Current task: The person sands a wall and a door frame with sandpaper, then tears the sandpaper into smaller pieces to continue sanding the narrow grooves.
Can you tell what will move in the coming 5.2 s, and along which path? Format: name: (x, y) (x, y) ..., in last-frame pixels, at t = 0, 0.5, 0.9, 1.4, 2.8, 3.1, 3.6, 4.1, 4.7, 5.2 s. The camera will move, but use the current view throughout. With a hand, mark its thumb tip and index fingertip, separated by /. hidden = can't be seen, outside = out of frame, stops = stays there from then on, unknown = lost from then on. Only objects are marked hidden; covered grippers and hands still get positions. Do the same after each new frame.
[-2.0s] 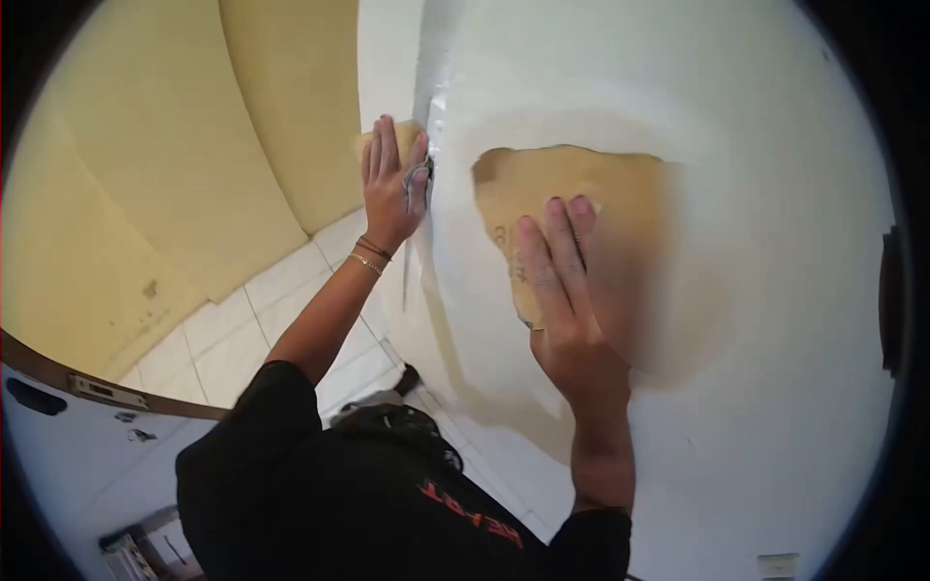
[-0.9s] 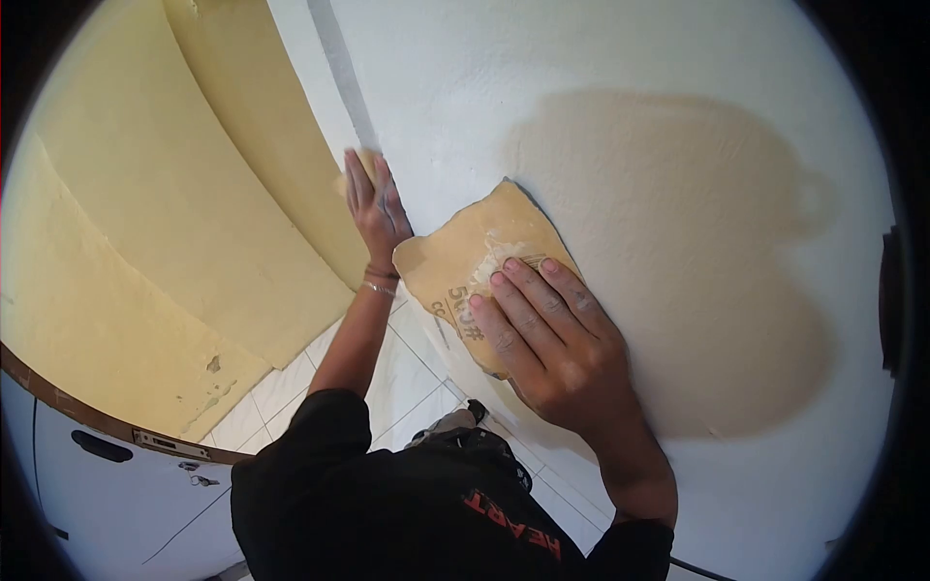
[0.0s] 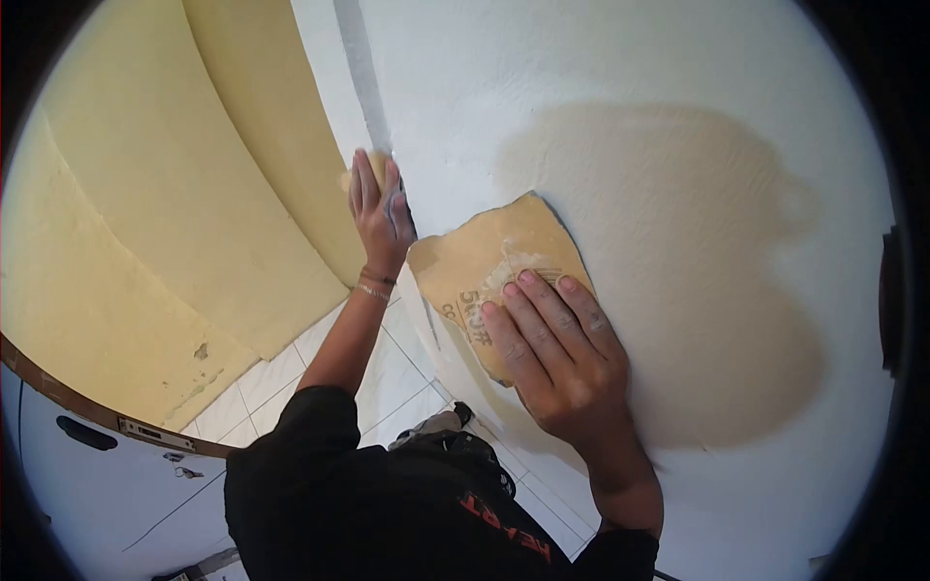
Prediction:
large tan-backed sandpaper sheet: (498, 276) (499, 280) (507, 310) (466, 325) (391, 237) (318, 170) (314, 204) hidden hidden (212, 61)
small gray sandpaper piece: (371, 174) (370, 186) (408, 340) (353, 350) (378, 285) (339, 176) (333, 161) (339, 206) (387, 228) (398, 210)
left hand: (399, 187)/(395, 153) (398, 197)/(395, 167) (391, 322)/(395, 314) (334, 317)/(367, 330) (343, 228)/(379, 223) (303, 209)/(310, 215) (293, 195)/(330, 171) (342, 189)/(340, 188) (382, 200)/(379, 187) (388, 206)/(393, 170)
right hand: (508, 337)/(499, 313) (507, 343)/(492, 310) (506, 363)/(493, 342) (476, 341)/(488, 327) (398, 290)/(415, 288) (329, 170)/(367, 175) (342, 146)/(370, 159) (289, 6)/outside (290, 22)/(286, 15) (298, 24)/(305, 19)

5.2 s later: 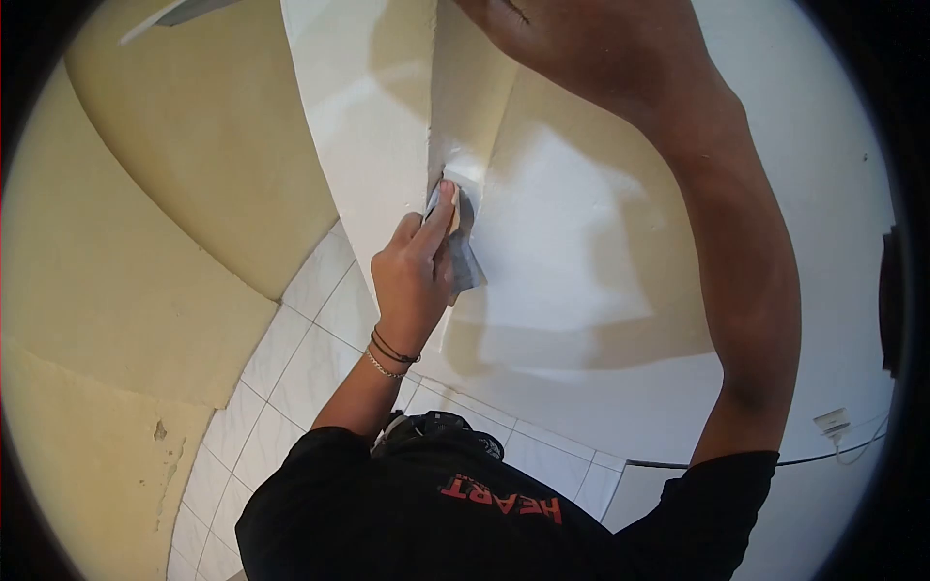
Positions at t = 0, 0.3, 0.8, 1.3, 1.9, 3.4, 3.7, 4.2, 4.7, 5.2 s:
large tan-backed sandpaper sheet: (189, 12) (195, 8) (362, 72) (387, 71) (377, 76) (382, 84) stops
small gray sandpaper piece: (459, 240) (459, 233) (450, 248) (458, 242) (436, 272) (472, 265) (467, 259) (461, 268) stops
left hand: (436, 235)/(447, 192) (436, 232)/(452, 173) (431, 247)/(451, 189) (437, 245)/(457, 194) (421, 254)/(431, 200) (458, 265)/(462, 201) (449, 258)/(463, 200) (448, 265)/(459, 210) (454, 263)/(469, 207) (452, 267)/(477, 214)
right hand: outside outside (449, 13)/outside (443, 15)/(412, 3) (451, 30)/(409, 8) (439, 65)/(398, 27) (451, 55)/(415, 24) (446, 60)/(397, 36) (450, 69)/(410, 37) (439, 64)/(399, 33)

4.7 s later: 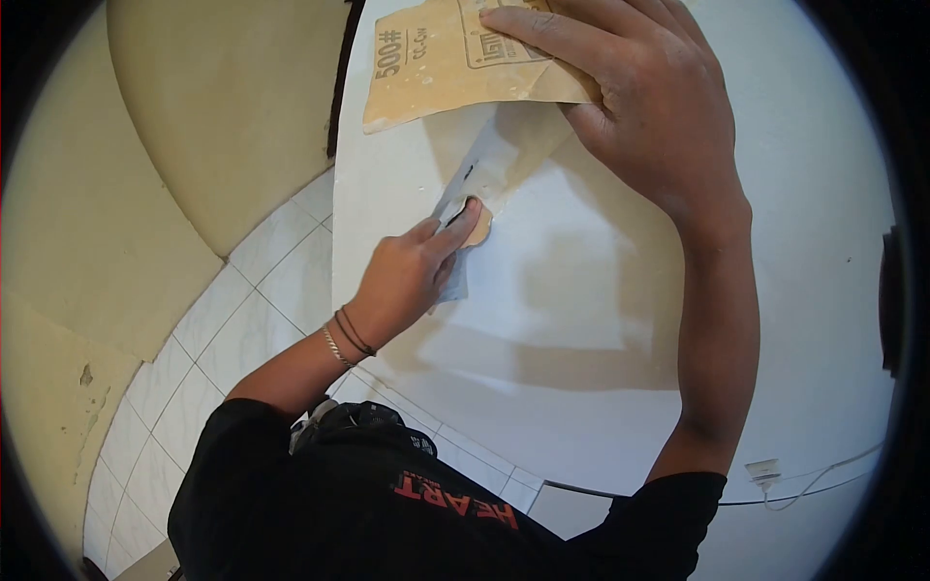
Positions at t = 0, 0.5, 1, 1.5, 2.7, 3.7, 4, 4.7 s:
large tan-backed sandpaper sheet: (472, 55) (471, 56) (473, 57) (472, 57) (464, 65) (458, 71) (459, 71) (459, 87)
small gray sandpaper piece: (458, 259) (455, 265) (454, 267) (465, 260) (455, 261) (456, 254) (442, 281) (429, 286)
left hand: (445, 257)/(479, 205) (442, 261)/(485, 214) (447, 250)/(489, 208) (454, 241)/(495, 203) (440, 260)/(471, 202) (441, 254)/(470, 194) (422, 278)/(447, 221) (413, 284)/(435, 228)
right hand: (541, 67)/(518, 22) (537, 59)/(514, 14) (532, 64)/(516, 14) (532, 56)/(508, 17) (520, 68)/(500, 25) (513, 67)/(495, 22) (519, 63)/(499, 21) (518, 76)/(496, 34)

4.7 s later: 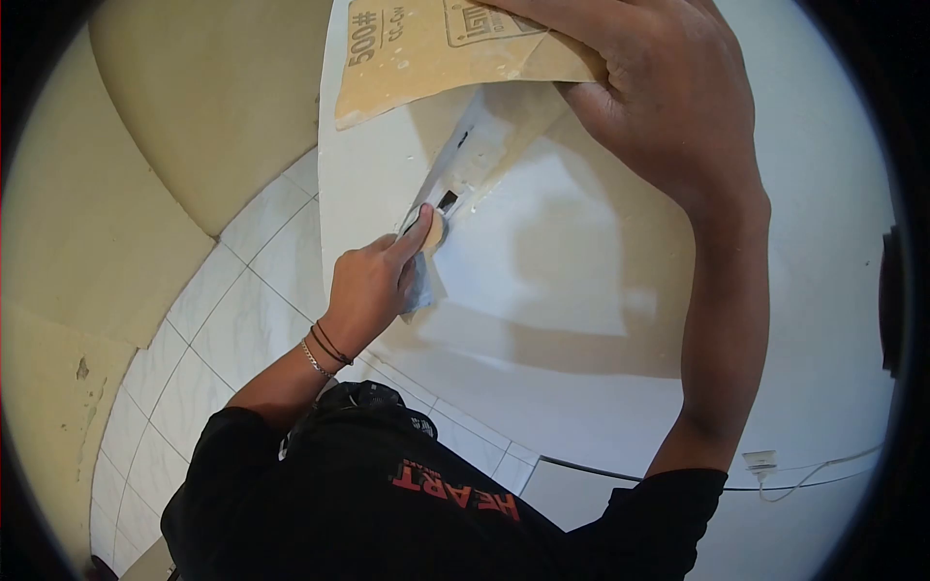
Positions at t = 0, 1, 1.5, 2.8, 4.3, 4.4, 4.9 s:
large tan-backed sandpaper sheet: (455, 41) (451, 54) (450, 51) (449, 62) (443, 63) stops
small gray sandpaper piece: (423, 264) (422, 267) (423, 265) (427, 270) (413, 252) (425, 263) (420, 288)
left hand: (406, 262)/(429, 202) (412, 267)/(446, 217) (410, 266)/(439, 209) (411, 268)/(433, 211) (388, 266)/(422, 214) (407, 273)/(434, 221) (405, 288)/(416, 233)
right hand: (528, 29)/outside (534, 35)/outside (539, 31)/outside (525, 37)/outside (514, 49)/(492, 1) (516, 52)/(489, 7) (520, 45)/(488, 4)

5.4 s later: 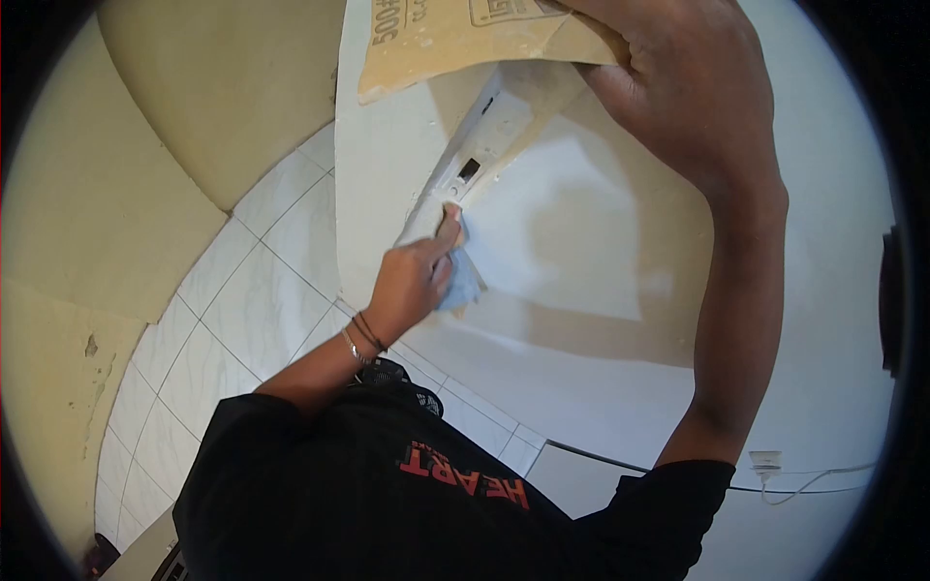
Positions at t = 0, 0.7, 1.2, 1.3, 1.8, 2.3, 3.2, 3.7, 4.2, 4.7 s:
small gray sandpaper piece: (458, 272) (435, 258) (457, 232) (463, 222) (464, 218) (453, 229) (444, 230) (459, 225) (410, 241) (414, 240)
left hand: (437, 259)/(455, 211) (422, 251)/(452, 208) (432, 232)/(472, 181) (441, 227)/(489, 182) (440, 223)/(483, 168) (438, 223)/(479, 179) (427, 226)/(462, 168) (434, 205)/(466, 135) (395, 234)/(392, 162) (417, 209)/(428, 211)
right hand: (559, 9)/outside (549, 16)/outside (565, 16)/outside (558, 17)/outside (551, 19)/outside (549, 11)/outside (548, 19)/outside (550, 25)/outside (549, 36)/outside (555, 43)/outside

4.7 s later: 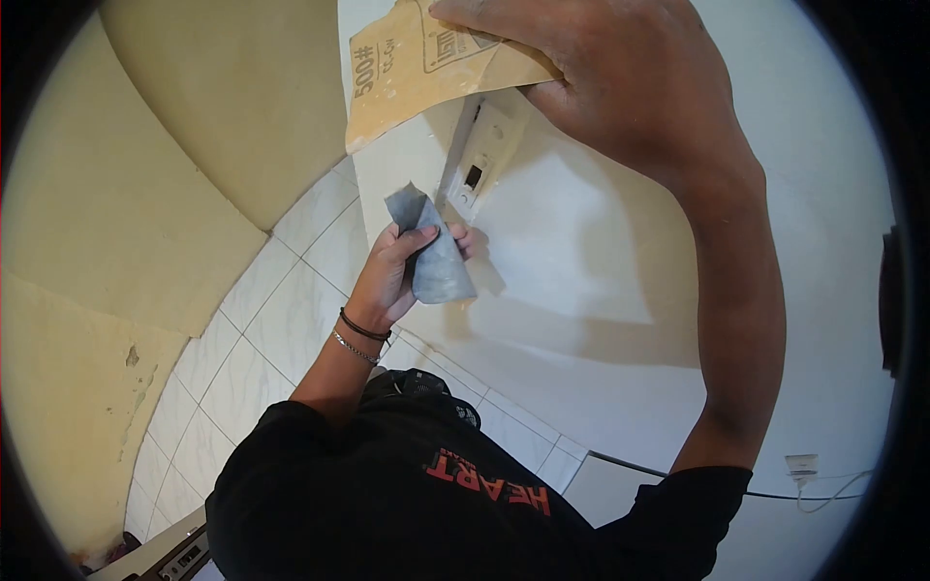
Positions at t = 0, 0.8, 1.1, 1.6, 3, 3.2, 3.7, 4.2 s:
large tan-backed sandpaper sheet: (436, 61) (440, 63) (441, 67) (450, 71) outside outside outside (370, 9)
small gray sandpaper piece: (433, 250) (438, 199) (457, 165) (445, 211) (458, 227) (500, 198) (458, 244) (453, 253)
left hand: (433, 220)/(445, 221) (445, 197)/(436, 180) (462, 150)/(459, 132) (437, 205)/(440, 157) (448, 223)/(452, 168) (483, 207)/(494, 146) (455, 246)/(475, 214) (450, 255)/(462, 232)
right hand: (515, 50)/(472, 1) (511, 54)/(476, 7) (520, 50)/(486, 13) (520, 64)/(489, 16) outside outside outside outside

